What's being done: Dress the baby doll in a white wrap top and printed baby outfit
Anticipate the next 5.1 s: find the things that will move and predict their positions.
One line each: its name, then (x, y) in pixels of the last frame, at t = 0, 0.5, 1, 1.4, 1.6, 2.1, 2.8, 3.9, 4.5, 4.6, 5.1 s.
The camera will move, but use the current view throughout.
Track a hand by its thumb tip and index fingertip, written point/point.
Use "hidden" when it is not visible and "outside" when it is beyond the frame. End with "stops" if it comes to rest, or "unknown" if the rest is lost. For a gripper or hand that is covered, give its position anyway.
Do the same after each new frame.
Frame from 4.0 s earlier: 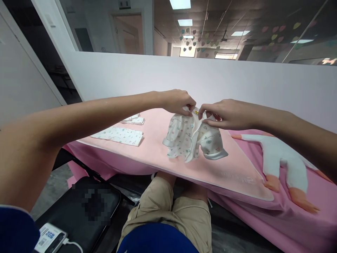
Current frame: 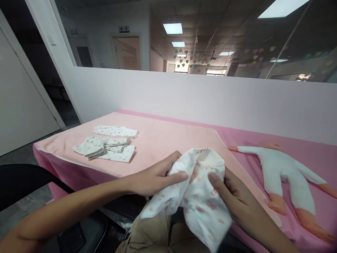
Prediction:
white wrap top with pink print: (194, 193) (183, 153) (183, 153) (183, 153) (182, 151) (182, 151) (183, 152) (179, 150) (181, 148) (182, 149) (186, 152)
left hand: (188, 175)/(187, 170) (169, 132)/(164, 132) (158, 129)/(154, 131) (163, 132)/(162, 130) (179, 151)/(179, 145) (178, 162)/(174, 155) (174, 158)/(171, 158) (159, 152)/(158, 145) (173, 147)/(172, 145) (182, 145)/(181, 144) (192, 146)/(187, 145)
right hand: (210, 175)/(202, 173) (200, 139)/(208, 144) (216, 144)/(220, 146) (211, 146)/(212, 144) (188, 159)/(187, 152) (186, 156)/(187, 154) (182, 141)/(185, 143) (170, 139)/(171, 136) (184, 154)/(187, 154) (185, 163)/(191, 163) (192, 162)/(196, 166)

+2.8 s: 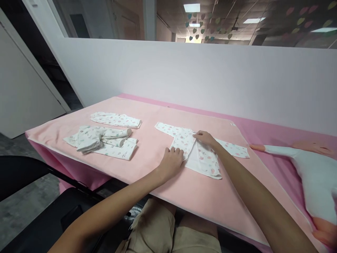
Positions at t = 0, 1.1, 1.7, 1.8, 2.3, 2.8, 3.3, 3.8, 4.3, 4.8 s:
white wrap top with pink print: (195, 150) (191, 148) (194, 148) (195, 148) (198, 151) (202, 154) (198, 154) (194, 154) (194, 151) (193, 149)
left hand: (184, 158)/(180, 157) (165, 150)/(165, 140) (183, 145)/(182, 140) (195, 143)/(192, 140) (205, 142)/(199, 140) (219, 134)/(215, 139) (214, 144)/(214, 135) (184, 131)/(180, 129) (167, 125)/(163, 122) (165, 125)/(164, 121)
right hand: (194, 136)/(197, 138) (179, 132)/(180, 128) (197, 155)/(200, 154) (198, 166)/(206, 167) (208, 165)/(213, 172) (244, 163)/(245, 171) (220, 168)/(217, 156) (210, 137)/(215, 138) (218, 140)/(224, 141) unknown

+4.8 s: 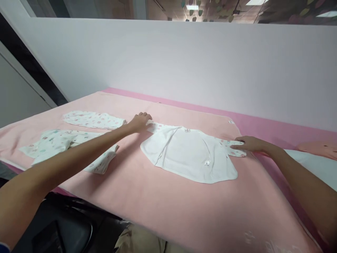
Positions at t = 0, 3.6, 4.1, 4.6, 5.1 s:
white wrap top with pink print: (186, 153) (175, 152) stops
baby doll with white body: (321, 165) (288, 160) (205, 144) (205, 145) (202, 146)
left hand: (153, 125)/(151, 121) (240, 136)/(234, 131) (170, 132)/(169, 126) (167, 130)/(164, 128) (168, 130)/(166, 129)

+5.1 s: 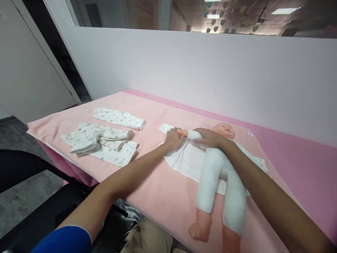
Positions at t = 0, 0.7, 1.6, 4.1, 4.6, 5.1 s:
white wrap top with pink print: (195, 158) (196, 157) (196, 157) (212, 169) stops
baby doll with white body: (221, 156) (227, 156) (225, 159) (205, 153) (210, 156) (214, 153)
left hand: (186, 135)/(183, 134) (188, 136)/(184, 137) (187, 133)/(185, 134) (166, 128)/(163, 125) (227, 163)/(228, 155) (227, 143)/(224, 138)
right hand: (192, 140)/(191, 134) (197, 136)/(197, 135) (199, 132)/(200, 132) (221, 157)/(222, 148) (258, 149)/(235, 155) (221, 156)/(231, 158)

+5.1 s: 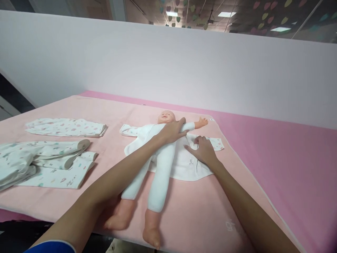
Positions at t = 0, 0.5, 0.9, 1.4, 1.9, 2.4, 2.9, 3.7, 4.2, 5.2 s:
white wrap top with pink print: (180, 160) (179, 156) (181, 154) (185, 155) (183, 157) (184, 150) (185, 150) (191, 141) (191, 143) (192, 148)
left hand: (187, 131)/(185, 127) (187, 132)/(188, 129) (186, 138)/(186, 135) (186, 135)/(187, 131) (160, 127)/(166, 124) (135, 132)/(138, 125) (135, 136)/(132, 132) (125, 125)/(123, 126) (139, 147)/(133, 146) (134, 136)/(131, 129)
right hand: (186, 145)/(196, 144) (202, 138)/(203, 142) (207, 135)/(206, 141) (196, 136)/(199, 141) (182, 132)/(184, 137) (200, 138)/(197, 137) (195, 145)/(193, 141) (205, 138)/(202, 134) (200, 152)/(204, 153) (216, 147)/(215, 142)

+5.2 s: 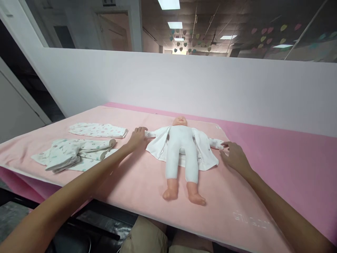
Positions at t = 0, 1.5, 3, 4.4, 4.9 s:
left hand: (150, 139)/(148, 132) (145, 126)/(143, 130) unknown
right hand: (221, 149)/(221, 145) (221, 142)/(219, 142) (208, 148)/(215, 150) (193, 126)/(194, 130) (191, 123)/(191, 126)

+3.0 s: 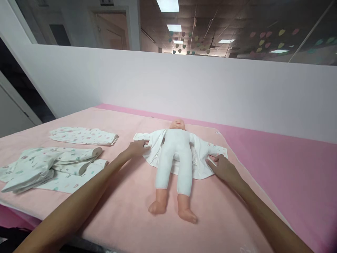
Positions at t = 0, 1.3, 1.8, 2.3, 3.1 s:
right hand: (208, 158)/(215, 161) (190, 132)/(192, 136) (188, 129)/(189, 132) (183, 130)/(184, 136) (195, 178)/(192, 177)

